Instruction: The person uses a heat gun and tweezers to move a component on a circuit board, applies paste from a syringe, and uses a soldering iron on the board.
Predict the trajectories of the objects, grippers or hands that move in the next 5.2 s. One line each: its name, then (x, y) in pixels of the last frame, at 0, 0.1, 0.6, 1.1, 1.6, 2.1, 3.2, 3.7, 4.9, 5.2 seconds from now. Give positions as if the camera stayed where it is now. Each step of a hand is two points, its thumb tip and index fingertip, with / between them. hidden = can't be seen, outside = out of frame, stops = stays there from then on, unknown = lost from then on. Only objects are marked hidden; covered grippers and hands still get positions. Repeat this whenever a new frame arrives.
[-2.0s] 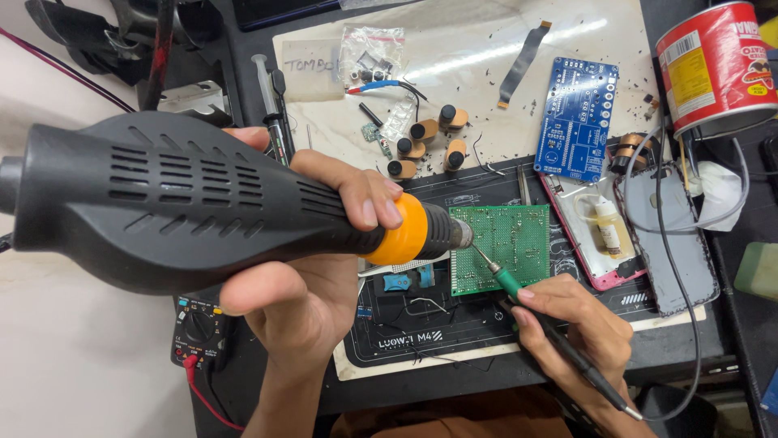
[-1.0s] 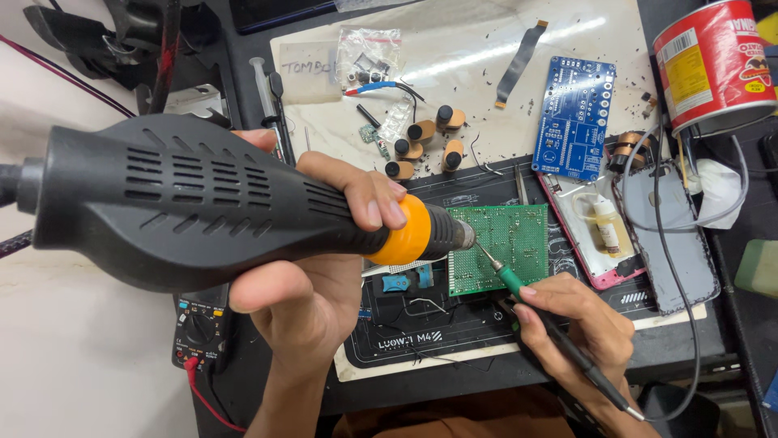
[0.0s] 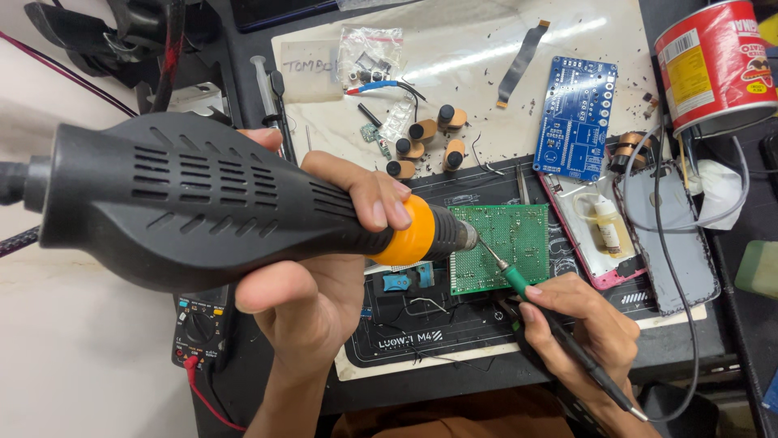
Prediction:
black and orange heat gun: (246, 208) (245, 208) (247, 207) (248, 206) (239, 208) (237, 209) (257, 207) (258, 207) (268, 212) (270, 212)
green and black soldering iron: (558, 328) (559, 328) (559, 329) (559, 329) (552, 337) (545, 334) (553, 365) stops
left hand: (251, 296)/(281, 127) (251, 296)/(281, 127) (255, 295)/(282, 126) (257, 295)/(285, 127) (245, 298)/(276, 129) (240, 296)/(269, 128) (262, 306)/(311, 134) (262, 306)/(314, 136) (268, 316)/(324, 141) (270, 310)/(326, 136)
right hand: (525, 300)/(538, 287) (526, 300)/(539, 287) (528, 299)/(541, 287) (526, 301)/(541, 288) (513, 309)/(528, 292) (508, 305)/(522, 285) (515, 339)/(526, 323) (517, 340)/(529, 326) stops

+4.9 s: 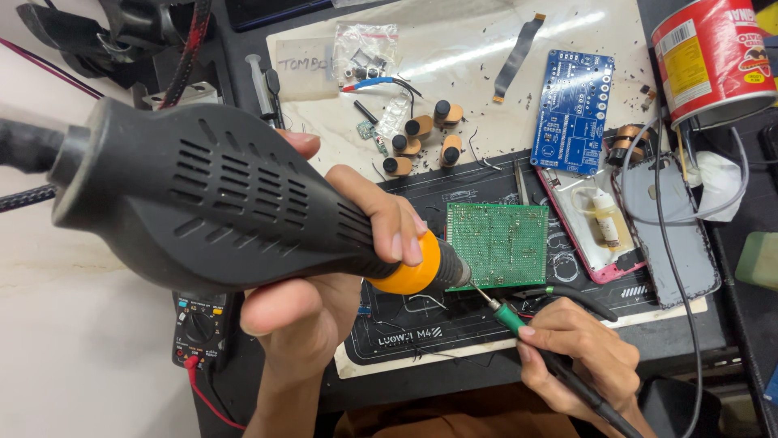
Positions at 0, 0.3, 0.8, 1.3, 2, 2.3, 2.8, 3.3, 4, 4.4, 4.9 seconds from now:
black and orange heat gun: (258, 212) (260, 211) (259, 210) (263, 210) (260, 214) (260, 214) (264, 212) (260, 212) (247, 209) (275, 206) (297, 205)
green and black soldering iron: (557, 366) (557, 365) (553, 366) (553, 364) (552, 369) (551, 367) (558, 365) (554, 368) (578, 363) (658, 341) (744, 279)
left hand: (256, 320)/(316, 137) (258, 313)/(318, 132) (258, 317)/(319, 134) (264, 313)/(324, 134) (258, 322)/(322, 136) (257, 322)/(321, 134) (261, 317)/(324, 133) (261, 317)/(317, 135) (257, 307)/(285, 126) (286, 303)/(311, 122) (323, 303)/(338, 117)
right hand: (518, 336)/(531, 324) (519, 335)/(532, 323) (515, 336)/(526, 323) (515, 336)/(526, 323) (514, 340)/(526, 328) (512, 338)/(524, 325) (519, 334)/(531, 324) (515, 339)/(527, 329) (546, 335)/(562, 322) (643, 323)/(662, 298) (719, 264)/(662, 235)

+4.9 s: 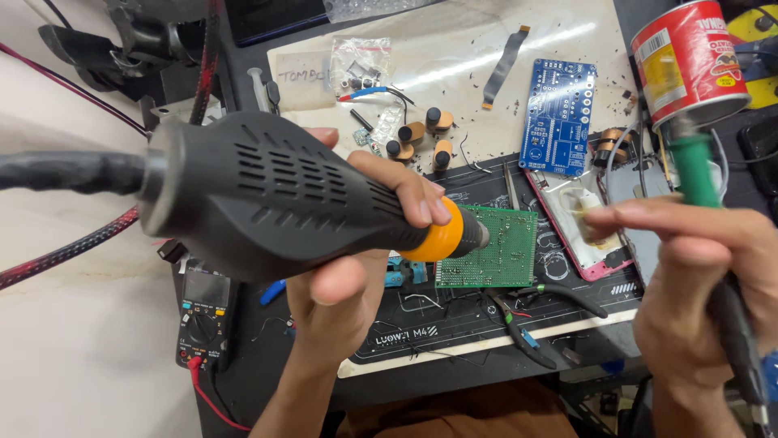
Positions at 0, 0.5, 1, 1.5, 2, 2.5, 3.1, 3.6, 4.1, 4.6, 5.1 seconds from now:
black and orange heat gun: (298, 203) (301, 216) (308, 211) (340, 171) (346, 176) (332, 184) (346, 179) (349, 176) (346, 174) (376, 164) (404, 154)
green and black soldering iron: (717, 262) (585, 206) (497, 219) (523, 205) (524, 209) (515, 209) (518, 207) (521, 205) (519, 206) (530, 205) (545, 204)
left hand: (325, 290)/(334, 123) (367, 303)/(324, 127) (387, 312)/(329, 113) (406, 295)/(392, 249) (385, 283)/(407, 253) (369, 290)/(379, 273) (362, 292)/(379, 273) (368, 299)/(383, 287) (368, 305)/(390, 290) (374, 287)/(388, 264) (388, 280)/(386, 270)
right hand: (692, 248)/(643, 226) (451, 266)/(483, 137) (419, 260)/(412, 160) (430, 247)/(446, 144) (430, 249)/(445, 152) (428, 252)/(443, 153) (432, 247)/(448, 152) (430, 245)/(447, 153) (436, 240)/(450, 152) (444, 238)/(458, 152) (450, 233)/(470, 151)

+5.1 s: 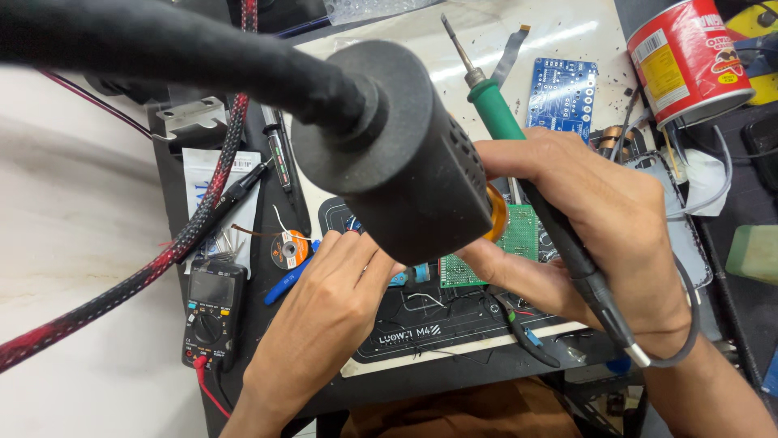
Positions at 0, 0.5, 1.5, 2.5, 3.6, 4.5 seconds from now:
black and orange heat gun: (404, 158) (383, 160) (383, 158) (416, 149) (406, 148) (412, 153)
left hand: (390, 282)/(388, 272) (377, 279)/(396, 252) (377, 281)/(400, 254) (398, 279)/(391, 270) (390, 280)/(392, 271) (376, 291)/(394, 266)

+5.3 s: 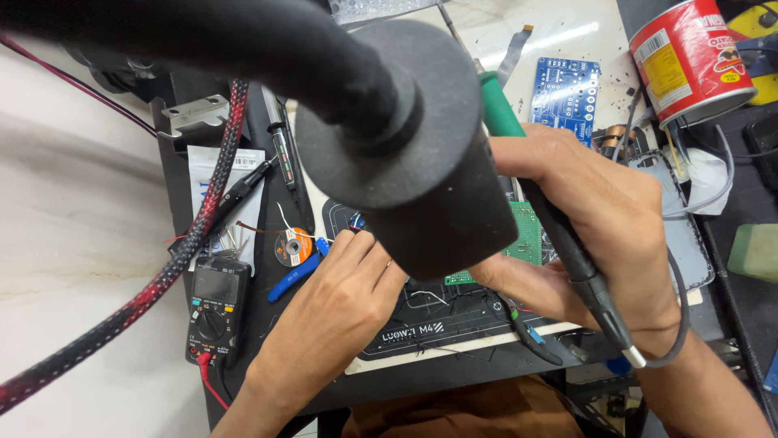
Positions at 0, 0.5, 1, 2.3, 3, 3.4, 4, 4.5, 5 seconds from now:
black and orange heat gun: (416, 156) (450, 146) (451, 148) (398, 175) (282, 211) (290, 219) (289, 211) (282, 211) (282, 210)
green and black soldering iron: (546, 207) (559, 232) (559, 231) (553, 208) (562, 331) (553, 330) (551, 329) stops
left hand: (380, 292)/(401, 266) (379, 282)/(392, 272) (381, 285)/(391, 273) (459, 250)/(414, 201) (383, 252)/(346, 229) (389, 255)/(363, 242) (388, 252)/(362, 235) (383, 250)/(358, 235) (382, 248)/(360, 233)
right hand: (454, 247)/(483, 152) (458, 270)/(487, 192) (457, 272)/(488, 196) (457, 241)/(487, 146) (525, 304)/(531, 281) (513, 302)/(522, 281) stops

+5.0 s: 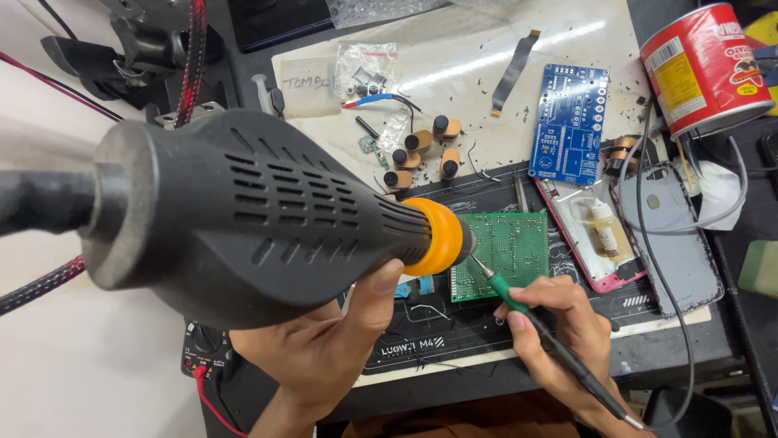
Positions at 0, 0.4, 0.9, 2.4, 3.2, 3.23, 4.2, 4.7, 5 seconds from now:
black and orange heat gun: (283, 221) (286, 223) (282, 223) (290, 222) (303, 214) (304, 213) (310, 211) (319, 210) (320, 212)
left hand: (386, 261)/(364, 245) (388, 262)/(365, 247) (389, 263)/(363, 246) (392, 263)/(367, 246) (395, 261)/(369, 241) (395, 260)/(369, 241) (400, 258)/(378, 238) (406, 259)/(384, 239) (407, 261)/(385, 240)

